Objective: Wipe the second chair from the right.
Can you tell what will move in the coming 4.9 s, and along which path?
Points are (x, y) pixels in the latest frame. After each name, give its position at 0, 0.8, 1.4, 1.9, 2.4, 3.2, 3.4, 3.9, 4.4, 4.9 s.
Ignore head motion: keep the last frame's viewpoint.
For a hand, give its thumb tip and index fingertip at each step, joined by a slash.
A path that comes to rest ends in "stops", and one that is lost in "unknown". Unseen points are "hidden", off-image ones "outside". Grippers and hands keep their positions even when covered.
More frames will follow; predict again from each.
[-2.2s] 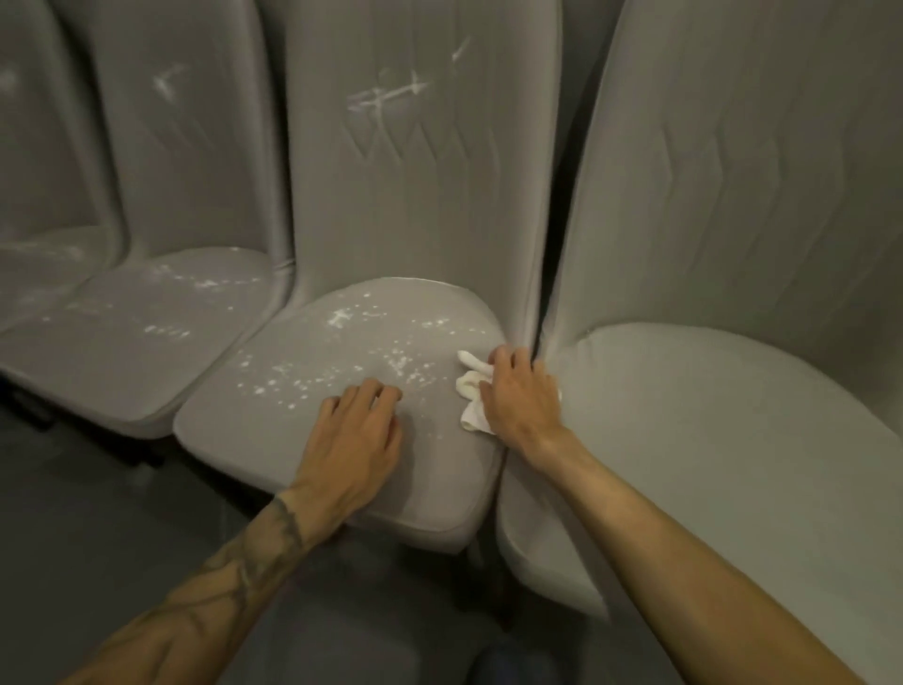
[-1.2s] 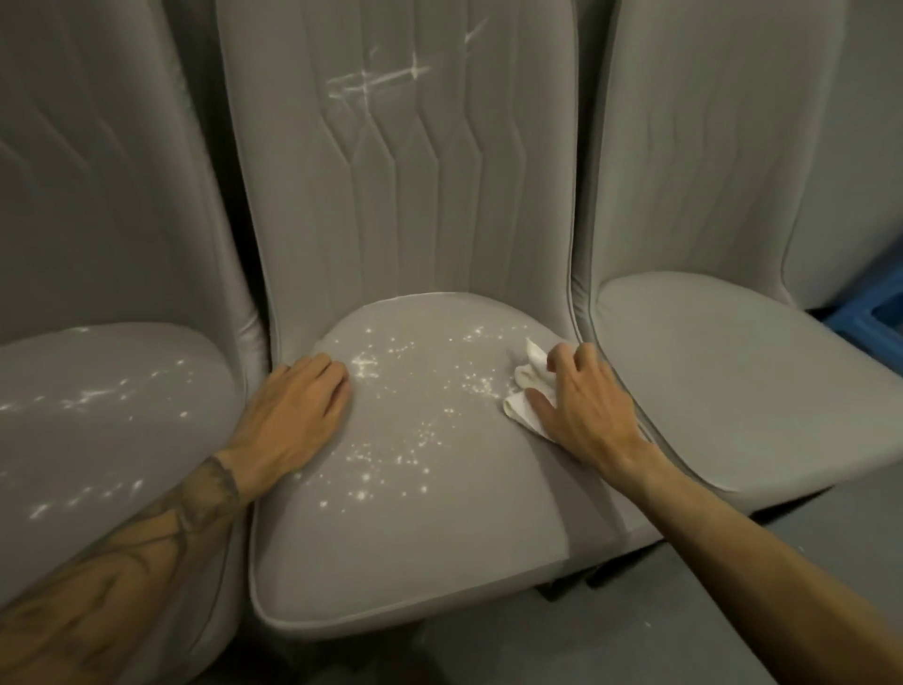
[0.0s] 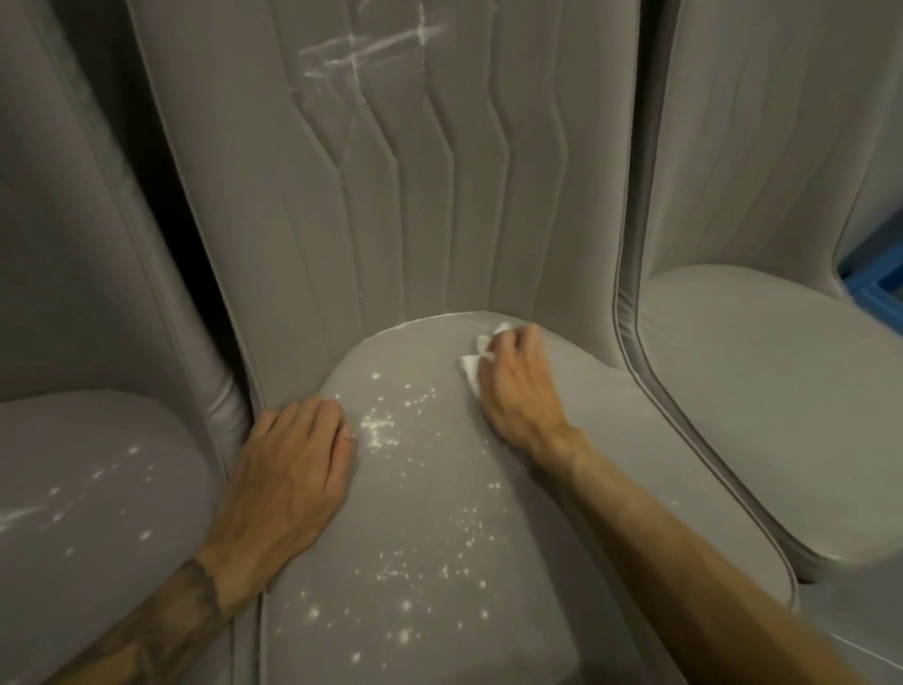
white cleaning cloth: (483, 360) (439, 352) (477, 340) (539, 374) (461, 460) (519, 495) (625, 468) (412, 483) (356, 426) (388, 378)
left hand: (335, 423)/(330, 442) (338, 421)/(332, 439) (326, 424)/(323, 443) (322, 426)/(320, 442) (323, 430)/(320, 448) (323, 432)/(318, 449) (327, 432)/(323, 452) (275, 476)/(274, 475) (241, 479)/(240, 468) (247, 479)/(249, 467)
right hand: (480, 355)/(493, 356) (433, 353)/(450, 352) (474, 334)/(483, 337) (539, 371)/(556, 369) (456, 479)/(471, 460) (518, 510)/(534, 503) (643, 480)/(652, 468) (402, 493)/(426, 475) (356, 431)/(368, 415) (391, 365)/(396, 351)

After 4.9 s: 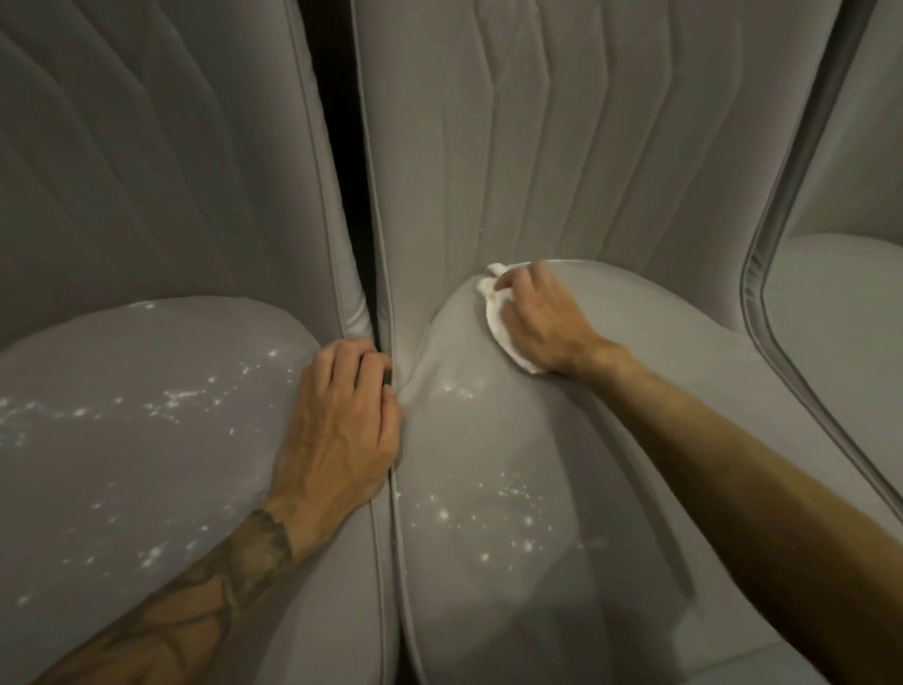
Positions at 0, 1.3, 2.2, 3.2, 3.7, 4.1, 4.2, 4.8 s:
white cleaning cloth: (501, 314) (444, 385) (421, 557) (514, 554) (509, 473) (585, 368) (611, 328) (561, 271)
right hand: (508, 301)/(511, 289) (450, 372)/(450, 366) (430, 566)/(425, 545) (522, 572)/(515, 542) (505, 472)/(520, 444) (591, 355)/(606, 334) (619, 313)/(638, 301) (568, 263)/(569, 257)

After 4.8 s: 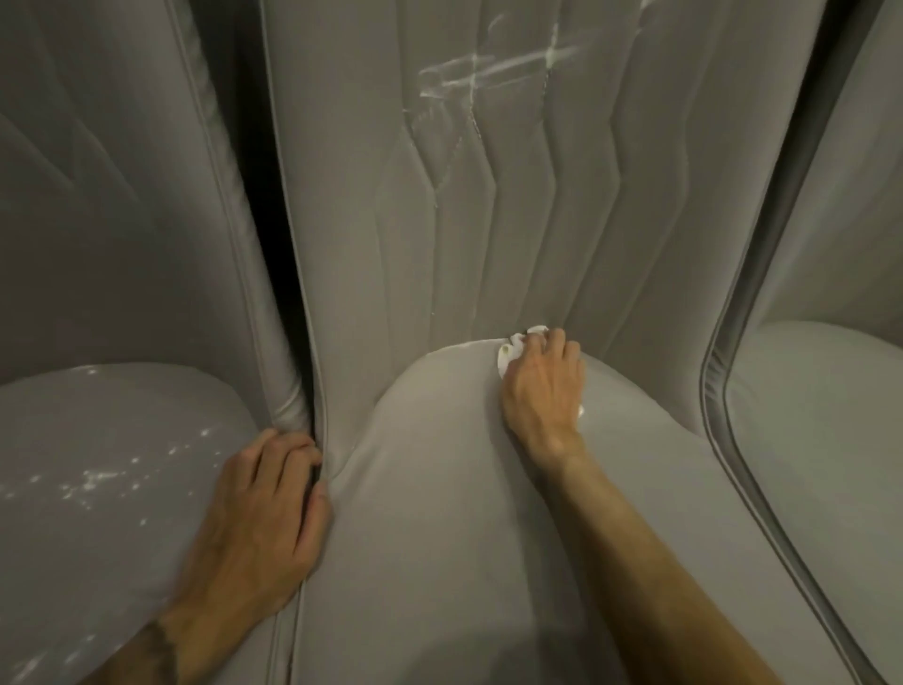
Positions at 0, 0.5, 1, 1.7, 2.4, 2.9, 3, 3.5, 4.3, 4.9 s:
white cleaning cloth: (516, 353) (412, 371) (408, 391) (595, 380) (521, 388) (519, 370) (520, 364) (563, 252) (515, 191) (497, 420)
left hand: (318, 483)/(310, 467) (316, 482)/(311, 464) (306, 485)/(308, 466) (310, 479)/(309, 461) (310, 481)/(310, 460) (313, 469)/(316, 462) (315, 456)/(316, 447) (352, 175)/(350, 150) (361, 65)/(349, 46) (358, 57)/(341, 39)
right hand: (522, 348)/(528, 337) (413, 371)/(417, 366) (417, 394)/(412, 375) (604, 376)/(601, 360) (545, 373)/(535, 345) (525, 400)/(526, 396) (534, 387)/(532, 382) (609, 197)/(614, 197) (556, 156)/(564, 162) (495, 467)/(506, 451)

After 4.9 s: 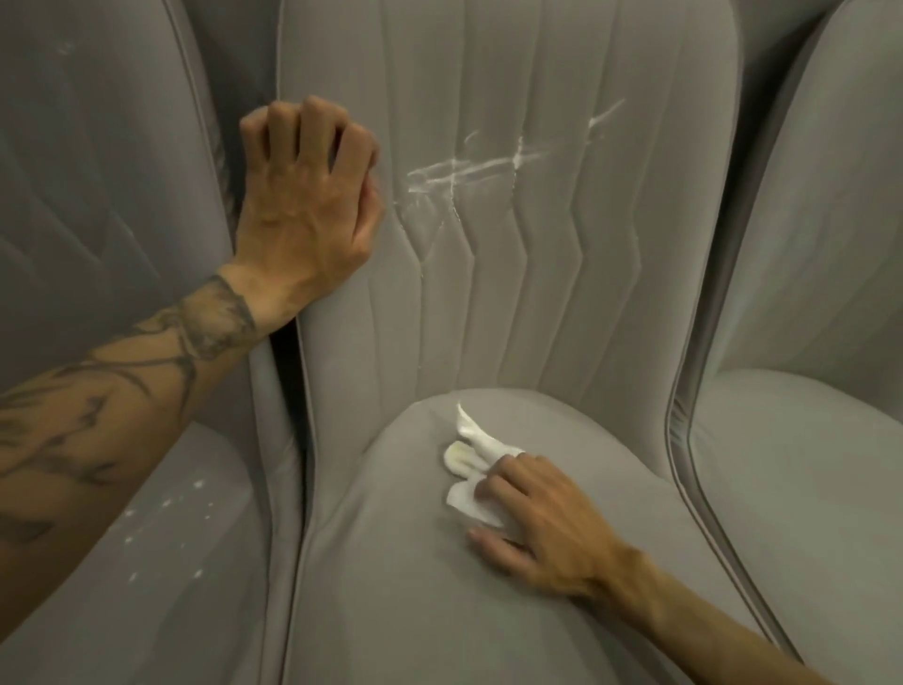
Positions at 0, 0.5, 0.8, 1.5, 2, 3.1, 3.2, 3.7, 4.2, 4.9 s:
white cleaning cloth: (477, 473) (470, 463) (532, 259) (554, 158) (582, 132) (488, 225) (544, 118) (584, 117) (513, 263) (552, 112)
left hand: (355, 169)/(342, 156) (359, 170)/(345, 155) (355, 172)/(347, 138) (354, 173)/(345, 134) (358, 173)/(348, 133) (355, 182)/(352, 137) (354, 191)/(354, 138) (354, 189)/(351, 134) (353, 193)/(351, 138) (350, 196)/(351, 137)
right hand: (474, 519)/(485, 503) (474, 437)/(484, 422) (550, 236)/(574, 225) (546, 171)/(565, 148) (582, 125)/(605, 105) (501, 225)/(508, 193) (547, 118)/(565, 86) (594, 115)/(612, 90) (513, 257)/(537, 239) (562, 97)/(590, 86)

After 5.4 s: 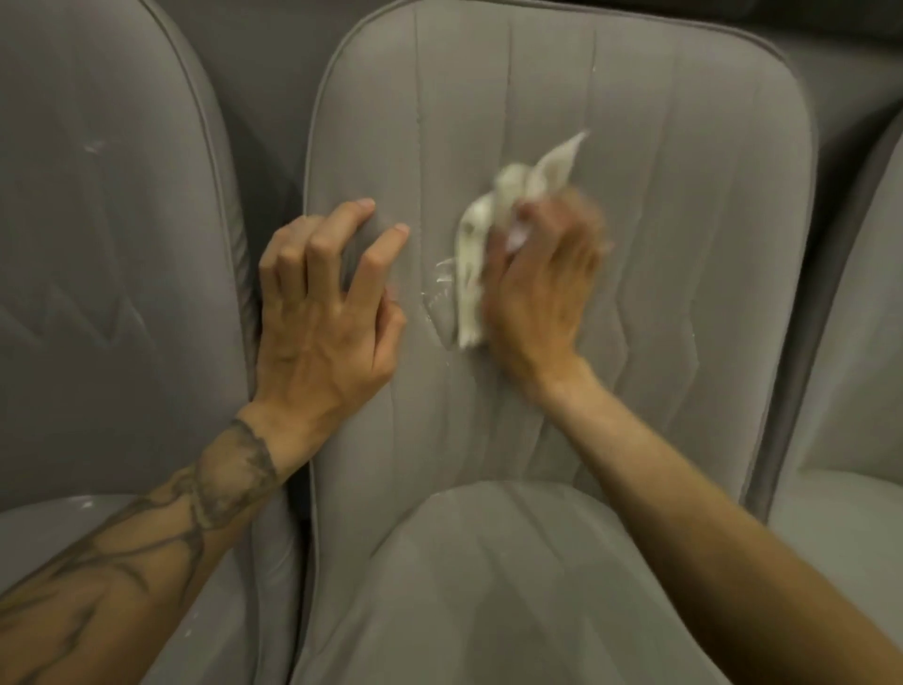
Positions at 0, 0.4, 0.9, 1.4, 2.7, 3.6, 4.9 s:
white cleaning cloth: (501, 226) (494, 226) (435, 313) (436, 291) (457, 342) (502, 352) (526, 542)
left hand: (375, 287)/(381, 225) (370, 289)/(379, 225) (369, 288)/(380, 223) (363, 282)/(353, 209) (349, 270)/(343, 181) (348, 273)/(345, 184) (361, 651)/(361, 597)
right hand: (503, 222)/(531, 197) (495, 219)/(524, 202) (438, 303)/(454, 278) (437, 279)/(451, 254) (469, 335)/(472, 308) (510, 345)/(521, 330) (544, 527)/(552, 509)

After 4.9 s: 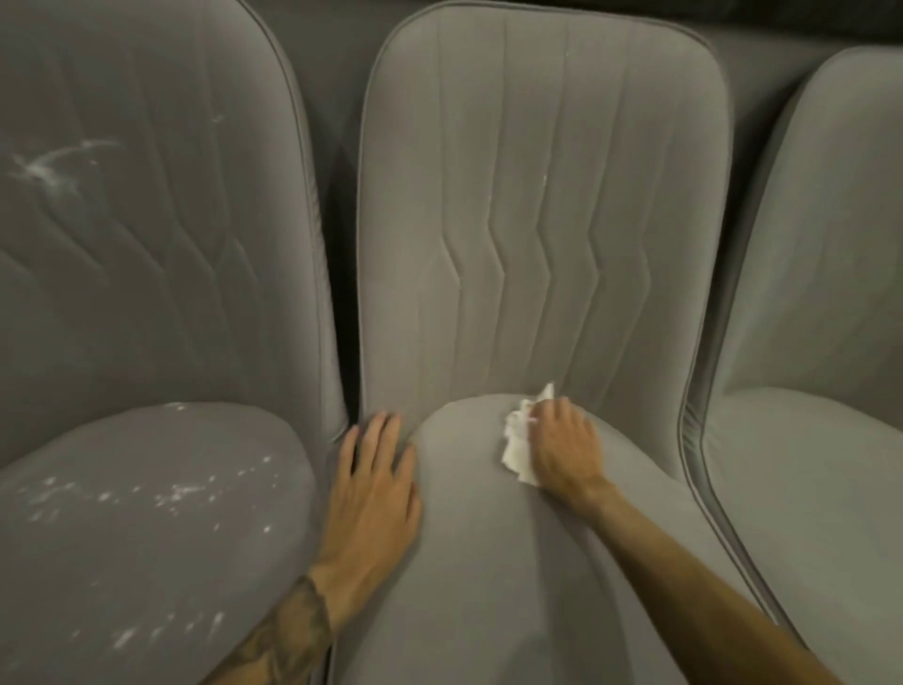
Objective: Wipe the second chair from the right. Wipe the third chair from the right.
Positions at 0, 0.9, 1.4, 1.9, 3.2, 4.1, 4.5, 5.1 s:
white cleaning cloth: (523, 435) (489, 484) (273, 535) (247, 497) (218, 463) (264, 522) (264, 557) (107, 612)
left hand: (404, 487)/(399, 462) (415, 498)/(408, 480) (209, 553)/(217, 534) outside outside outside stops
right hand: (537, 421)/(543, 411) (503, 478)/(509, 473) (280, 517)/(290, 500) (241, 479)/(267, 465) (216, 454)/(239, 446) (265, 507)/(294, 493) (263, 537)/(299, 528) (93, 604)/(142, 591)

